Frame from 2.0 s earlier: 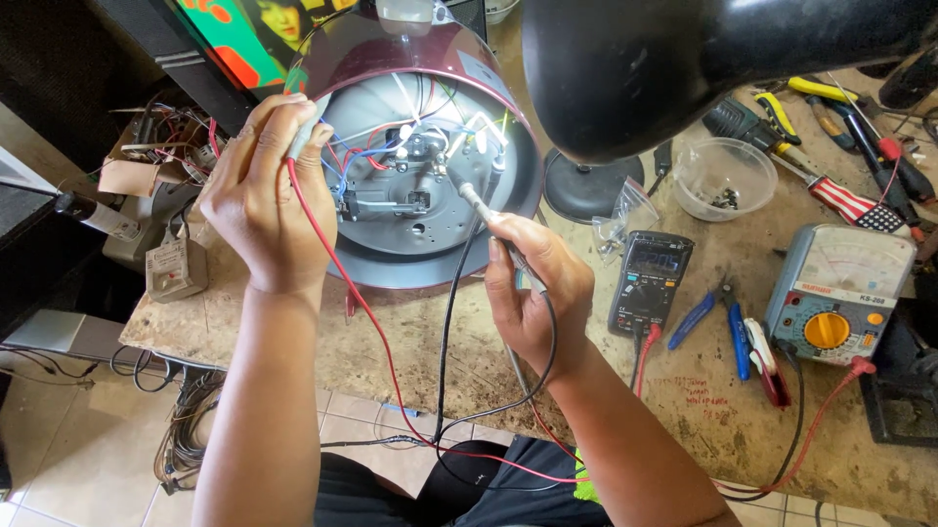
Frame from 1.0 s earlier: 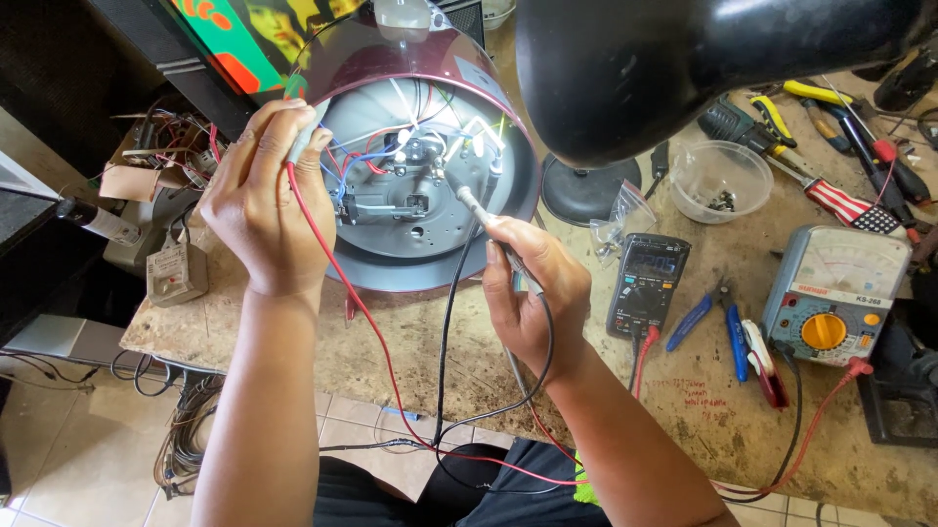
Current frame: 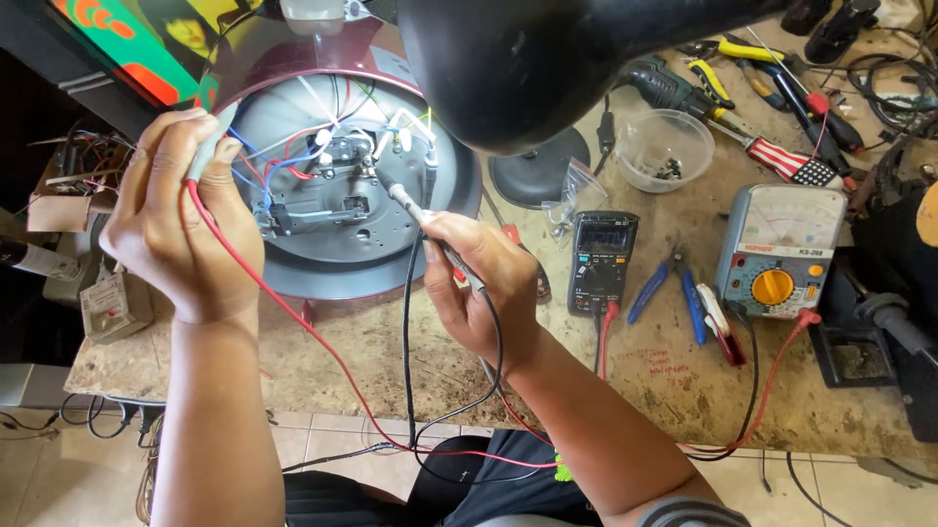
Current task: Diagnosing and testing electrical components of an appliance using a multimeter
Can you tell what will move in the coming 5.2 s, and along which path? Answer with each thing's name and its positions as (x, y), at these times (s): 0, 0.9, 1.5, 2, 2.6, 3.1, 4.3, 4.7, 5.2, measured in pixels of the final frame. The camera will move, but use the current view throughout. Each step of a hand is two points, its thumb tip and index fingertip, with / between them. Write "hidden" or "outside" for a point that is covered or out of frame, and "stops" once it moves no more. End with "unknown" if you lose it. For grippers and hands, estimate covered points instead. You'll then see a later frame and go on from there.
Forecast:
grey test probe with red lead: (208, 146) (199, 154) (201, 154) (211, 146) (212, 147) (213, 148) (234, 142) (209, 152) (222, 147)
left hand: (213, 125)/(211, 127) (209, 136)/(190, 130) (212, 137)/(193, 131) (216, 121)/(215, 128) (209, 121)/(216, 130) (214, 118)/(217, 130) (236, 140)/(216, 122) (202, 140)/(202, 122) (225, 124)/(227, 132)
right hand: (434, 247)/(424, 228) (439, 247)/(430, 231) (435, 249)/(428, 229) (437, 246)/(429, 225) (440, 249)/(434, 231) (440, 247)/(430, 227) (450, 240)/(443, 218) (443, 248)/(438, 225) (446, 249)/(437, 230)

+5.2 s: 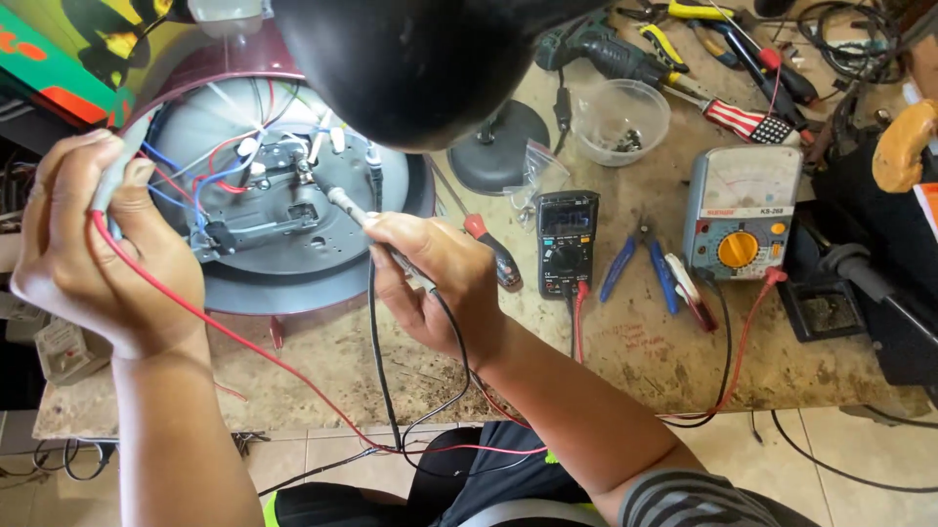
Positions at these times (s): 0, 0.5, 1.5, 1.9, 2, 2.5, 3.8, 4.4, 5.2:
left hand: (117, 144)/(121, 152) (110, 153)/(120, 155) (103, 167)/(119, 157) (119, 156)/(117, 158) (108, 164)/(118, 159) (103, 161)/(108, 152) (134, 156)/(119, 152) (123, 158)/(114, 145) (133, 167)/(118, 159)

